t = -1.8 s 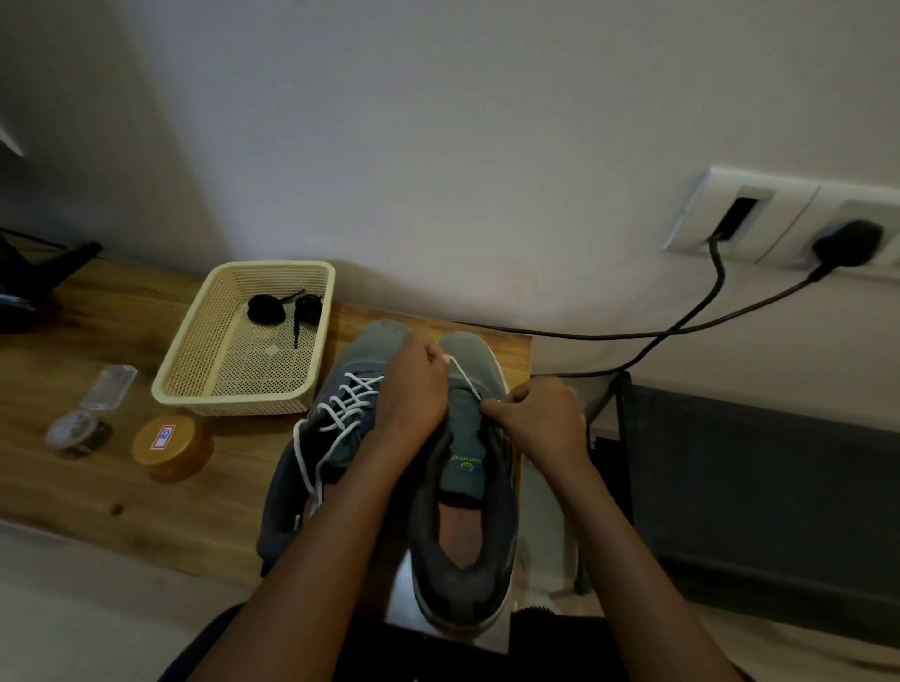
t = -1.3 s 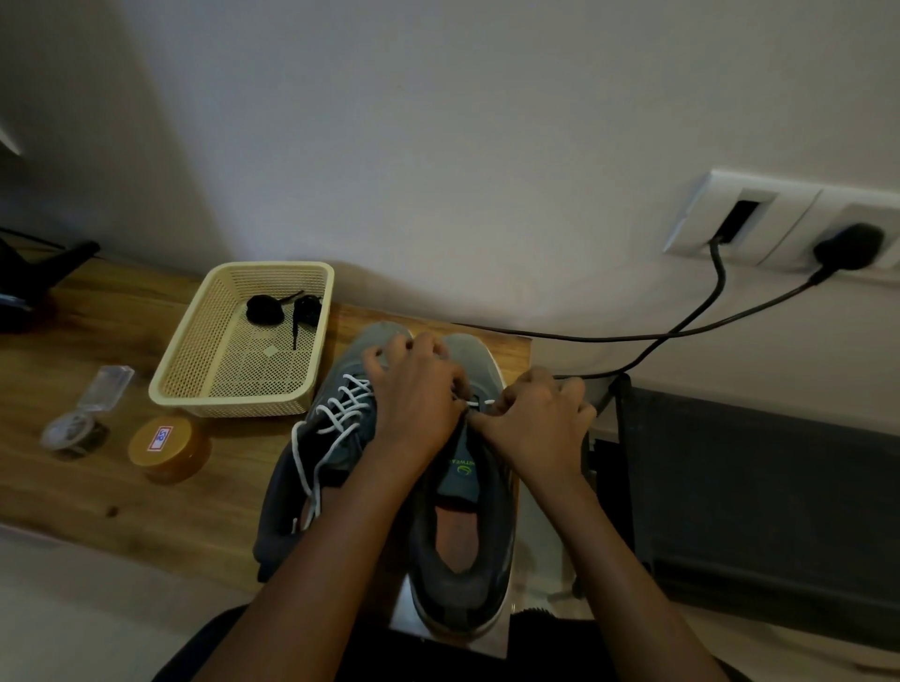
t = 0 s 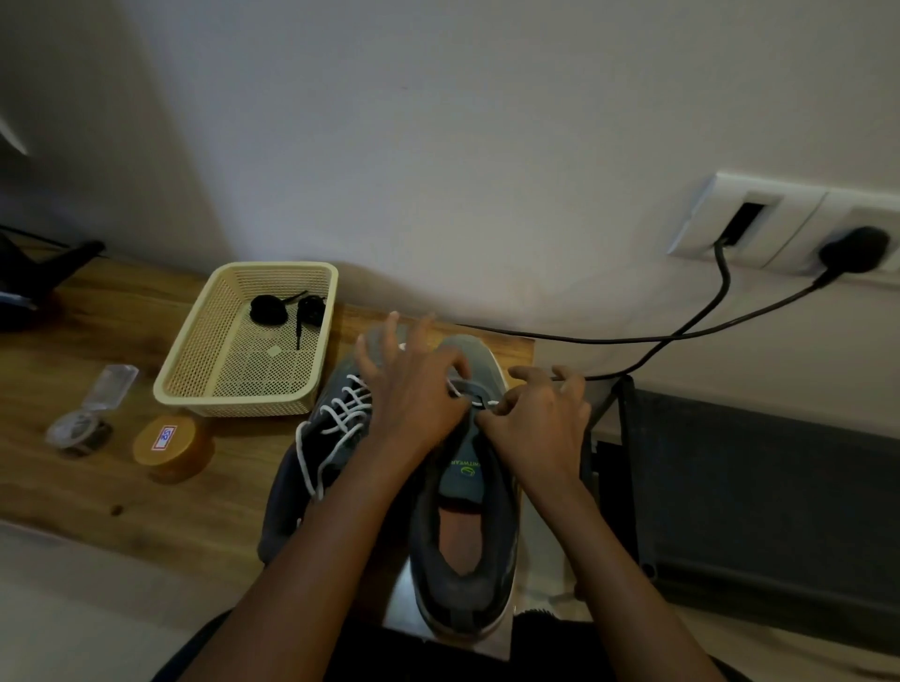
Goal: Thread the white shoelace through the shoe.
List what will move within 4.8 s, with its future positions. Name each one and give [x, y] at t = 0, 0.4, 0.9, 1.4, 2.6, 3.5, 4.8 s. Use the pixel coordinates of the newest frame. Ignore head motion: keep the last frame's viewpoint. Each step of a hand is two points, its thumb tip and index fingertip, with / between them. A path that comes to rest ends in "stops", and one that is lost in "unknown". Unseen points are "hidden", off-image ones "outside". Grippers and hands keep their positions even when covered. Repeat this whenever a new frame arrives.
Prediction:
white shoelace: [471, 398] [458, 383] [476, 404] [462, 390] [536, 357] [527, 349] [456, 396]
left hand: [469, 390]/[467, 368] [428, 355]/[424, 358] [466, 394]/[467, 391] [459, 380]/[464, 356] [454, 307]/[457, 307] [446, 329]/[455, 328] [449, 385]/[433, 392]
right hand: [486, 403]/[500, 397] [487, 401]/[500, 402] [482, 398]/[499, 399] [485, 399]/[500, 398] [552, 347]/[557, 345] [543, 352]/[553, 345] [462, 382]/[459, 384]

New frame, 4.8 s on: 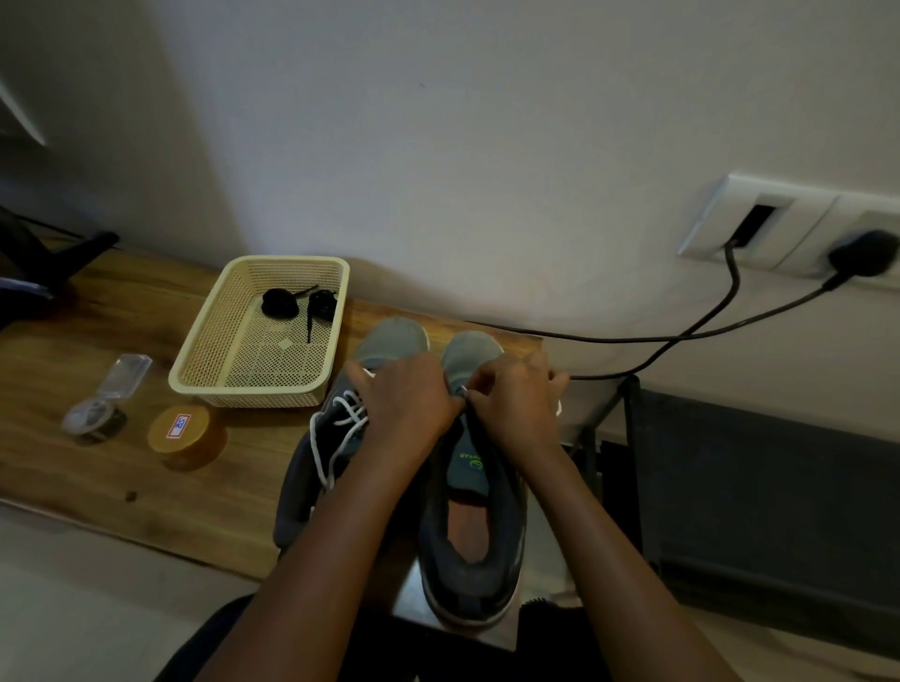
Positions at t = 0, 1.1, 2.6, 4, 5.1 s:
white shoelace: [465, 391] [505, 371] [475, 392] [449, 385] [465, 391]
left hand: [459, 380]/[443, 386] [447, 386]/[453, 395] [439, 397]/[442, 388] [394, 329]/[400, 326] [441, 371]/[441, 373]
right hand: [472, 378]/[469, 380] [471, 393]/[467, 392] [462, 387]/[472, 381] [486, 405]/[497, 402] [490, 398]/[498, 375]

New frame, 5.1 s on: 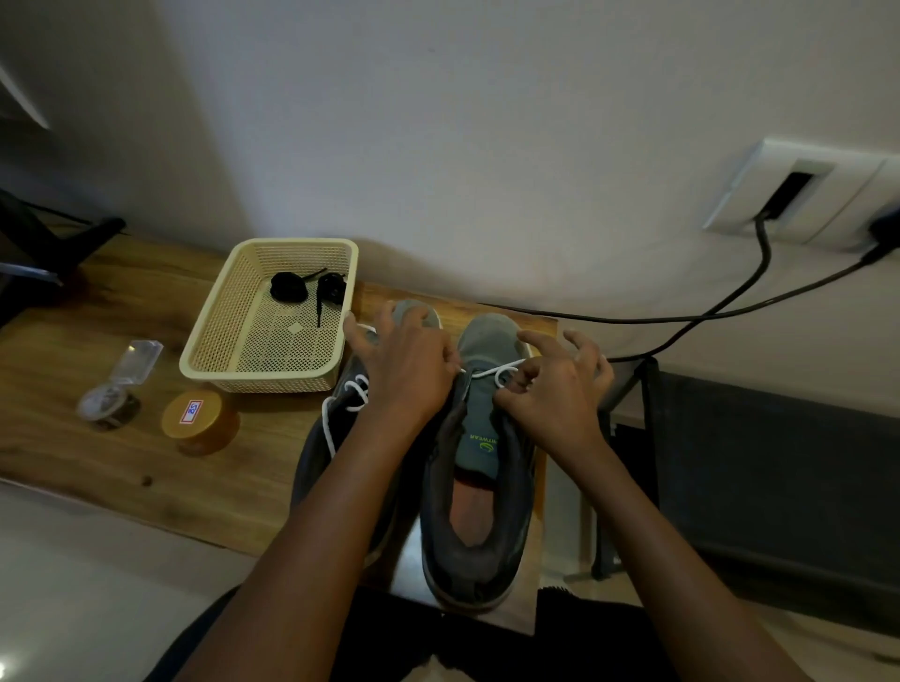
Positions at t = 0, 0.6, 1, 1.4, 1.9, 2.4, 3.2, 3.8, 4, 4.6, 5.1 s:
white shoelace: [480, 374] [484, 356] [476, 371] [458, 362] [458, 365] [492, 384] [553, 544] [553, 499] [516, 411] [486, 376] [494, 381]
left hand: [455, 354]/[455, 356] [459, 359]/[458, 356] [447, 342]/[458, 329] [406, 309]/[403, 315] [393, 271]/[394, 281] [380, 196]/[389, 195] unknown
right hand: [506, 381]/[513, 358] [503, 382]/[510, 357] [501, 381]/[511, 349] [502, 381]/[520, 335] [543, 353]/[543, 360] [552, 340]/[555, 343] outside/[880, 60] outside [708, 229]/[717, 217] [522, 372]/[528, 376] [544, 366]/[562, 385]

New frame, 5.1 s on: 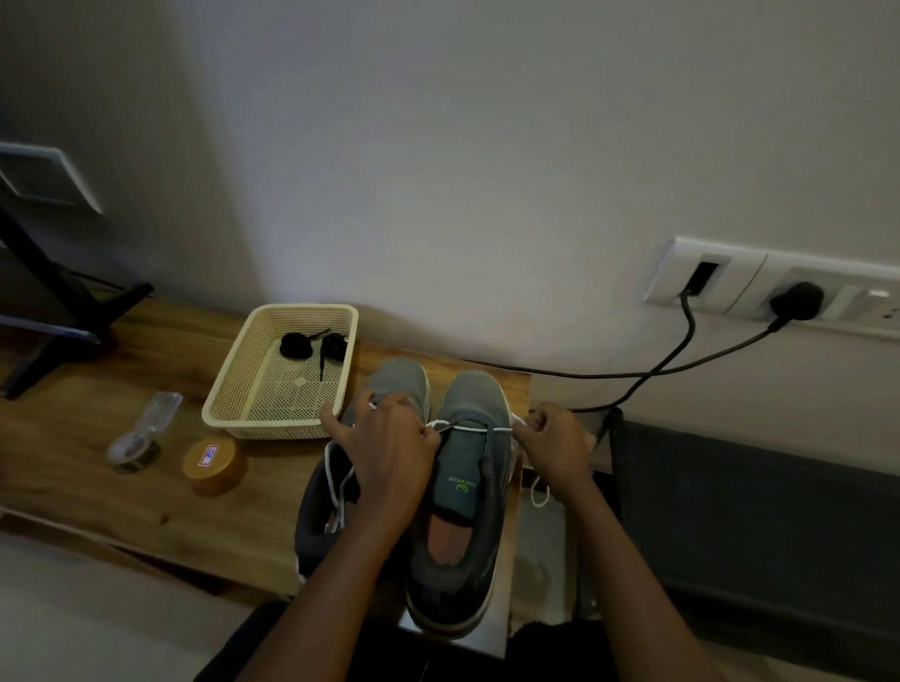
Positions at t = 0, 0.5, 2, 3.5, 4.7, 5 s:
white shoelace: [471, 429] [470, 436] [463, 426] [437, 427] stops
left hand: [425, 417]/[420, 424] [446, 371]/[445, 374] [422, 349]/[420, 348] [415, 422]/[420, 428] [430, 439]/[428, 433] [437, 434]/[438, 430]
right hand: [514, 416]/[528, 432] [540, 370]/[545, 352] [518, 342]/[522, 336] [450, 429]/[451, 437] [443, 430]/[444, 438] [444, 431]/[443, 441]

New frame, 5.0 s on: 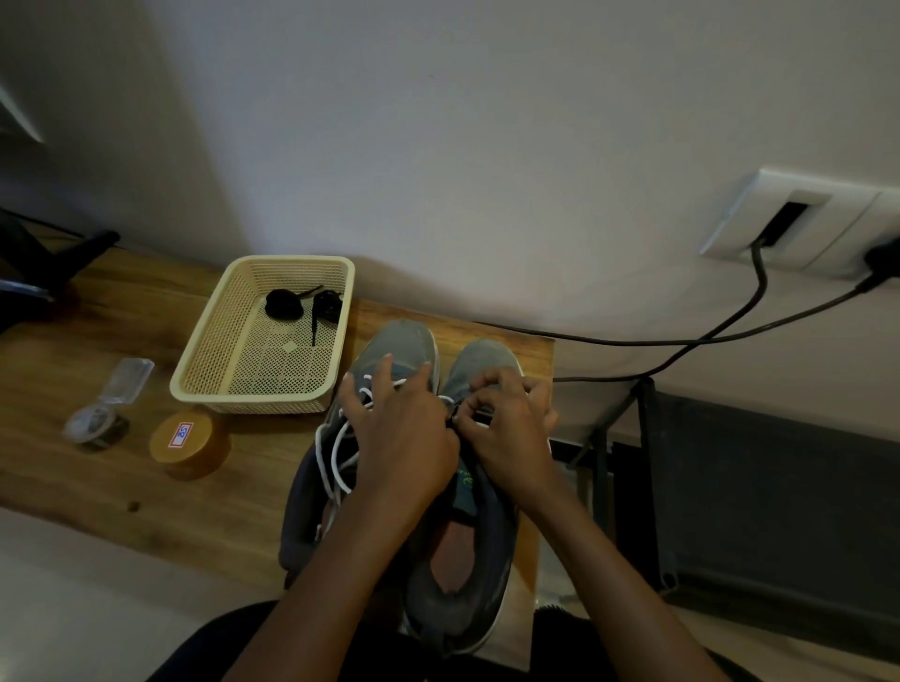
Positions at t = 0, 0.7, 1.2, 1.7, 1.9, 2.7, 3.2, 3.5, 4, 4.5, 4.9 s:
white shoelace: [449, 404] [472, 410] [479, 409] [444, 400] [457, 407] [474, 413] [468, 410] stops
grey sneaker with green tongue logo: [461, 495] [460, 494] [488, 488] stops
left hand: [451, 412]/[451, 407] [449, 402]/[454, 393] [461, 398]/[455, 397] [388, 362]/[392, 364] [444, 385]/[446, 372] [455, 402]/[460, 396] [453, 398]/[454, 385] [436, 384]/[436, 386] [448, 390]/[448, 391] [456, 399]/[456, 395] [445, 392]/[451, 377]
right hand: [458, 408]/[457, 420] [451, 420]/[500, 434] [503, 433]/[514, 431] [505, 450]/[515, 445] [500, 448]/[511, 447] stops

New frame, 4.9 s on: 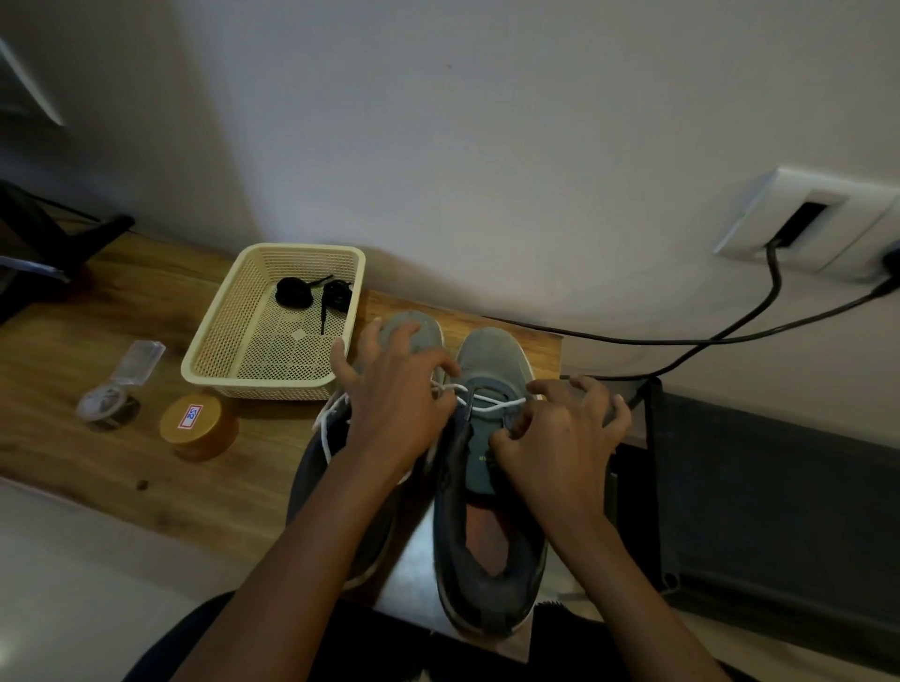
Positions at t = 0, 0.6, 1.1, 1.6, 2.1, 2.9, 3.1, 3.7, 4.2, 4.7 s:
white shoelace: [472, 401] [485, 403] [482, 401] [460, 395] [442, 398] [436, 388] [437, 369] [444, 306] [485, 320] [500, 325]
left hand: [452, 383]/[458, 368] [464, 390]/[467, 380] [465, 392]/[463, 390] [452, 383]/[450, 387] [432, 360]/[425, 379] [413, 342]/[411, 349] [398, 293]/[398, 303] [315, 286]/[320, 264] [472, 299]/[468, 261] [482, 314]/[466, 273]
right hand: [504, 435]/[516, 436] [505, 434]/[518, 432] [526, 403]/[525, 415] [463, 386]/[463, 380] [470, 379]/[463, 378] [471, 373]/[461, 373] [469, 374]/[461, 374] [497, 322]/[503, 329] [514, 317]/[501, 329] [521, 343]/[523, 333]

